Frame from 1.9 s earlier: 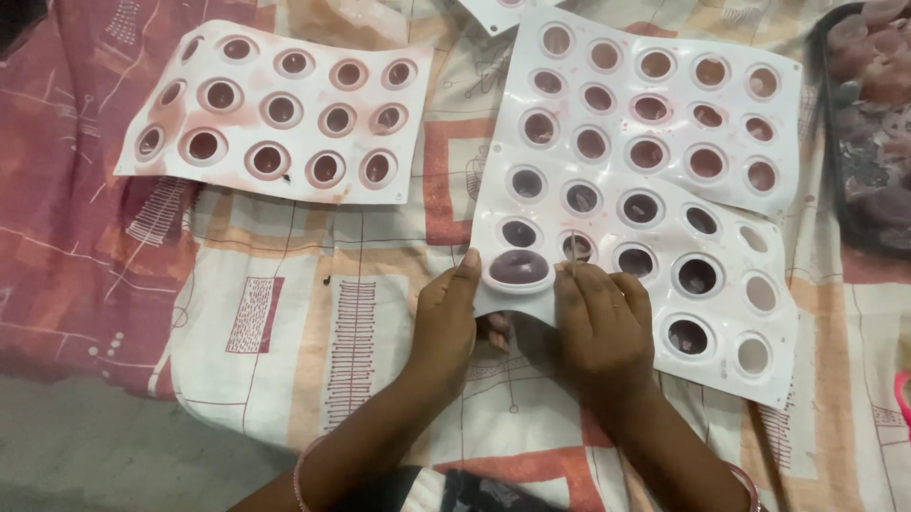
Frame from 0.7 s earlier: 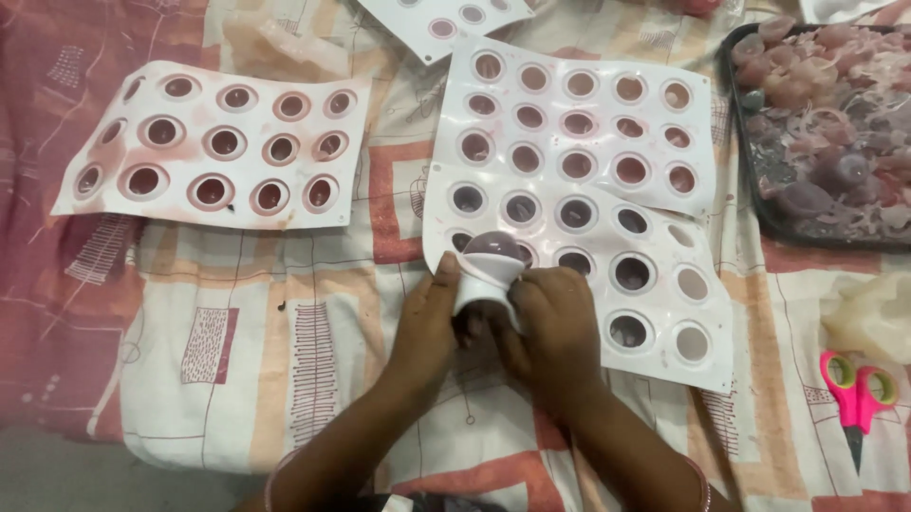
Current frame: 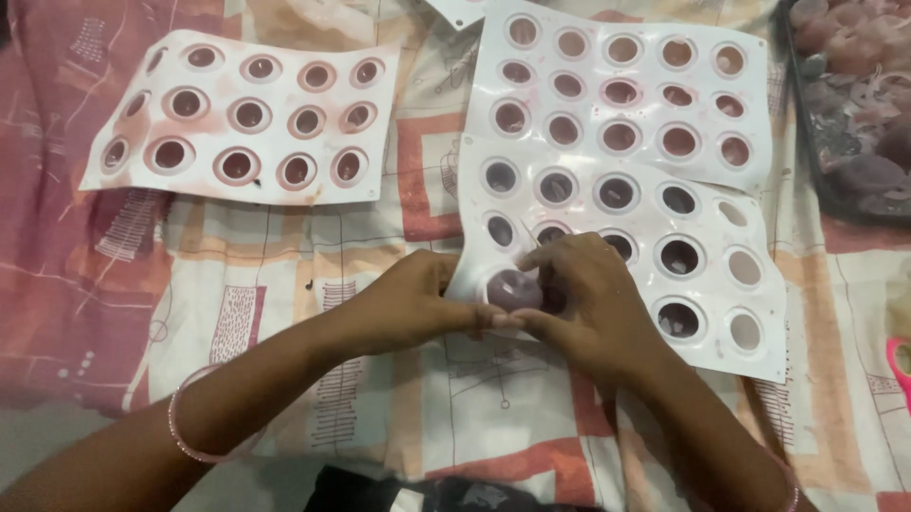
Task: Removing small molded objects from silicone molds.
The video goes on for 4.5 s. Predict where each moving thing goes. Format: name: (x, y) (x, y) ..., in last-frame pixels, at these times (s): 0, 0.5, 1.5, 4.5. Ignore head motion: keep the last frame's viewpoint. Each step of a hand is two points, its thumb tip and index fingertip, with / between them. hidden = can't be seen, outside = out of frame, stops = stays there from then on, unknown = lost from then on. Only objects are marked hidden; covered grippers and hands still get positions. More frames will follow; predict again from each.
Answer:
purple oval molded piece: (512, 290) (524, 302) (536, 270) hidden
wooden toothpick: (530, 239) (518, 244) (553, 214) hidden
left hand: (501, 309)/(507, 296) (503, 339)/(487, 320) (505, 323)/(512, 306) (499, 298)/(469, 280)
right hand: (513, 318)/(528, 264) (516, 337)/(527, 280) (554, 269)/(532, 253) outside

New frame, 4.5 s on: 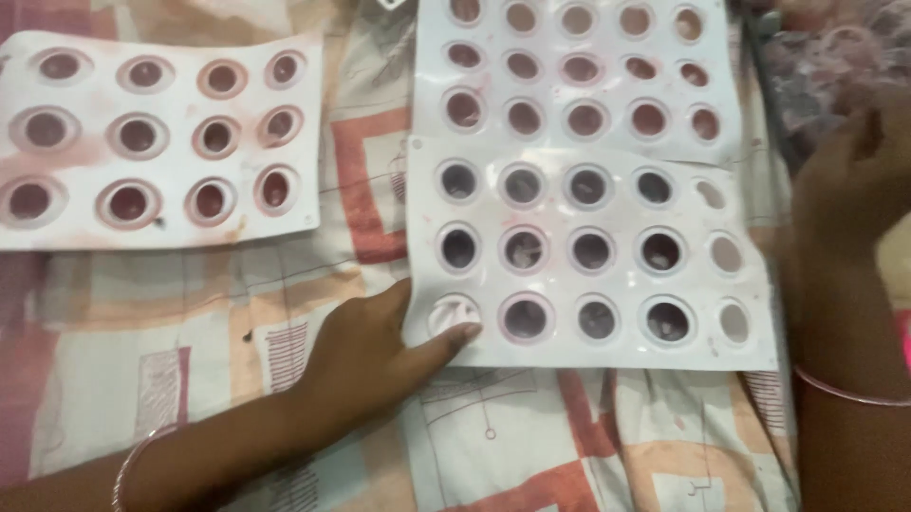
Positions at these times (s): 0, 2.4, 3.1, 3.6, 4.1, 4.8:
white silicone mold with dark purple fillings: (591, 253) (567, 266) (578, 265) (575, 267) (578, 273) (589, 267)
purple oval molded piece: (525, 317) (525, 317) (525, 317) (525, 317) (525, 317) (542, 305)
wooden toothpick: hidden hidden hidden hidden (689, 340) (574, 278)
left hand: (469, 335)/(430, 310) (418, 306)/(418, 308) (429, 304)/(435, 307) (430, 311)/(430, 319) (450, 331)/(411, 285) (540, 376)/(522, 287)

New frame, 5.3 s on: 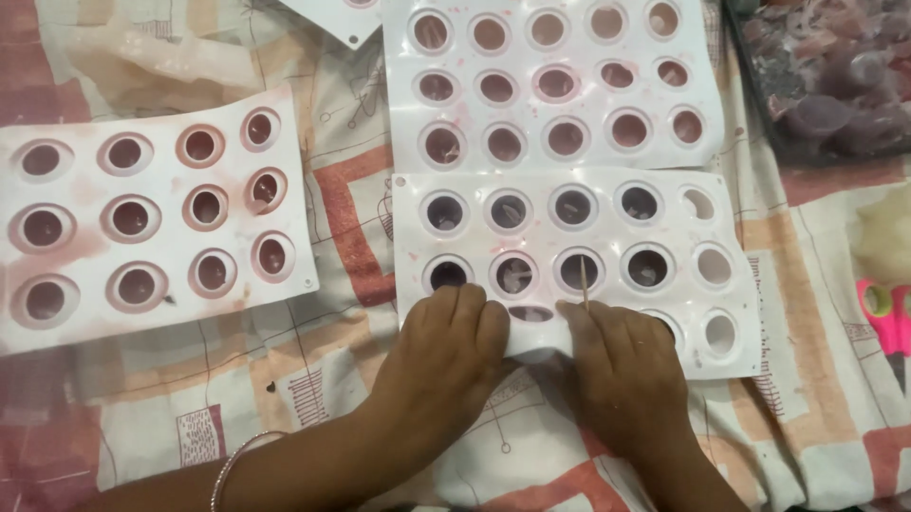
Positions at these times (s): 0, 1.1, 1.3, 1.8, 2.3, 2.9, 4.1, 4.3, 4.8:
white silicone mold with dark purple fillings: (575, 270) (568, 283) (570, 284) (574, 285) (585, 282) (592, 277) (600, 294) stops
purple oval molded piece: (530, 313) (535, 327) (537, 324) (535, 308) (540, 311) (546, 321) (554, 318) (555, 310) (559, 300)
wooden toothpick: (584, 280) (579, 331) (579, 327) (582, 313) (587, 307) (587, 309) (594, 324) (595, 326) (598, 336)
left hand: (504, 367)/(486, 333) (493, 375)/(482, 362) (491, 371)/(482, 359) (510, 373)/(500, 284) (493, 342)/(496, 308) (498, 351)/(503, 312) (520, 384)/(501, 341) (511, 375)/(499, 339) (513, 366)/(506, 330)
right hand: (543, 352)/(566, 304) (535, 373)/(583, 358) (547, 365)/(585, 360) (551, 349)/(585, 351) (532, 355)/(591, 342) (537, 369)/(593, 354) (562, 389)/(591, 376) (543, 374)/(599, 367) (557, 390)/(600, 357)

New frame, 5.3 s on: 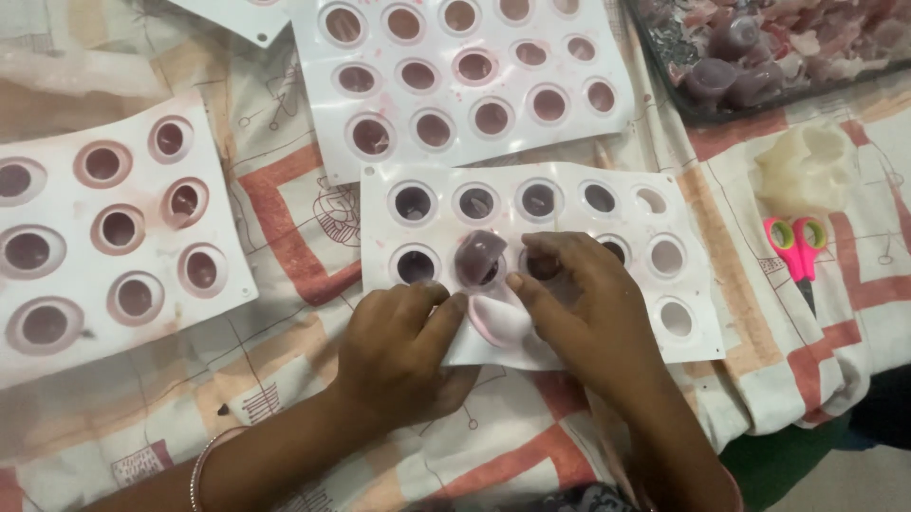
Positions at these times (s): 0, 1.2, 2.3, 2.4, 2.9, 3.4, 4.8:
white silicone mold with dark purple fillings: (538, 263) (515, 273) stops
purple oval molded piece: (478, 257) (689, 278) (665, 304) (669, 314) (596, 311) (598, 313) (629, 270)
wooden toothpick: hidden (634, 236) (634, 246) (631, 254) (616, 253) (599, 253) hidden
left hand: (475, 352)/(463, 298) (465, 364)/(495, 349) (479, 403)/(470, 361) (497, 403)/(480, 346) (599, 353)/(625, 276) (586, 323)/(627, 282) (590, 318)/(593, 241)
right hand: (520, 277)/(525, 248) (747, 291)/(667, 261) (721, 316)/(642, 279) (728, 319)/(646, 286) (625, 333)/(597, 275) (562, 335)/(581, 272) (596, 295)/(594, 268)

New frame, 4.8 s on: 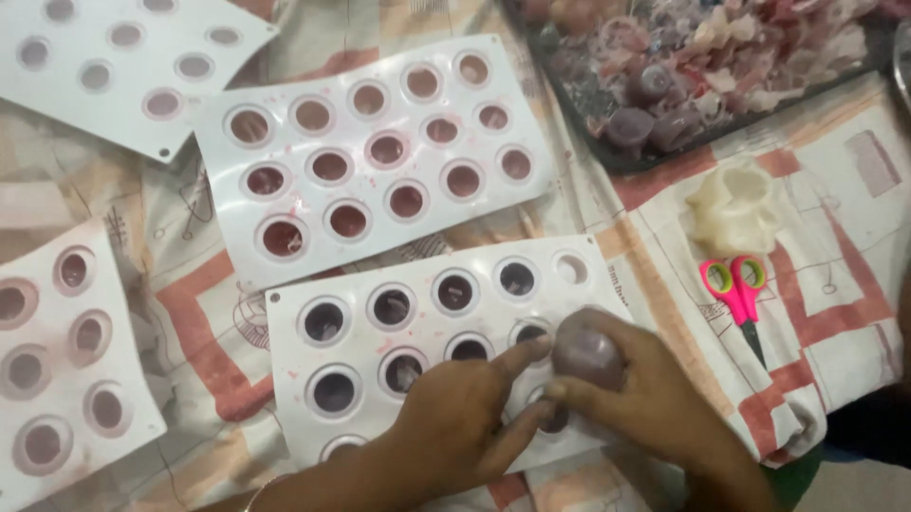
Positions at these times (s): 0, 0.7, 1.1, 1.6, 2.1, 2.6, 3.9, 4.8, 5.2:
purple oval molded piece: (588, 356) (705, 127) stops
purple oval molded piece: (545, 439) (545, 439) (545, 439) (545, 439) (545, 439) (545, 439) (552, 419) (549, 430) (538, 407)
wooden toothpick: hidden hidden (644, 346) (652, 367) (656, 378) (571, 440) hidden hidden hidden
left hand: (546, 420)/(539, 339) (536, 419)/(541, 368) (539, 419)/(538, 395) (447, 396)/(415, 298) (410, 462)/(380, 414) (456, 504)/(459, 426) (540, 461)/(522, 404) (506, 480)/(498, 413) (513, 459)/(497, 446)
right hand: (553, 393)/(553, 354) (837, 105)/(826, 103) (671, 397)/(669, 362) (662, 422)/(655, 395) (692, 433)/(688, 396) (620, 439)/(607, 420) (596, 412)/(587, 389) (542, 445)/(580, 406) (557, 428)/(576, 419)

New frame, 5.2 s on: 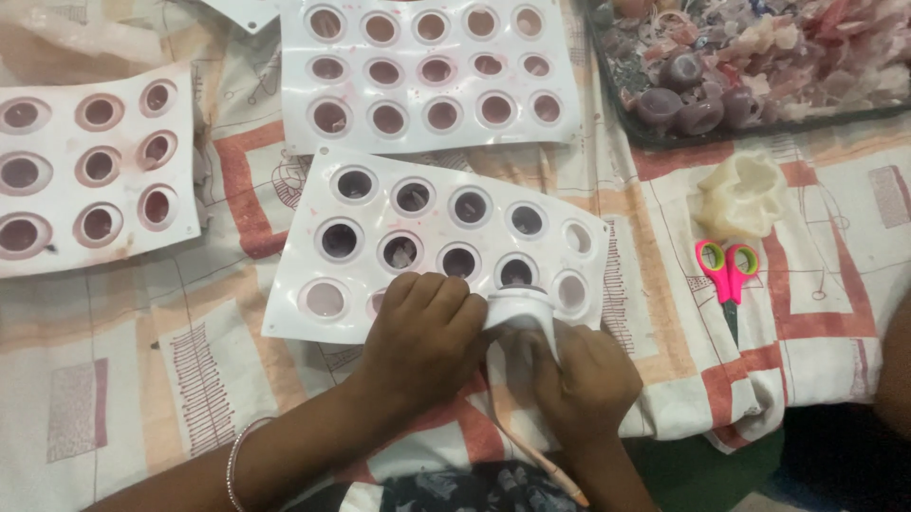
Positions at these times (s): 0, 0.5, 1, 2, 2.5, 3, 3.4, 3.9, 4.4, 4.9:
purple oval molded piece: (520, 290) (518, 310) (509, 304) (512, 320) (512, 322) (513, 310) (523, 301) (526, 290) (524, 316) (526, 301)
left hand: (487, 336)/(476, 315) (468, 339)/(465, 326) (474, 347)/(465, 346) (477, 361)/(485, 349) (481, 390)/(484, 372) (474, 355)/(473, 337) (475, 350)/(483, 279) (485, 342)/(475, 296) (469, 355)/(477, 310) (473, 346)/(476, 305)
right hand: (533, 334)/(552, 328) (520, 351)/(550, 322) (512, 341)/(537, 362) (518, 362)/(538, 367) (529, 368)/(546, 380) (519, 351)/(556, 334) (533, 337)/(564, 308) (525, 336)/(562, 324) (527, 371)/(557, 296) (595, 403)/(589, 420)

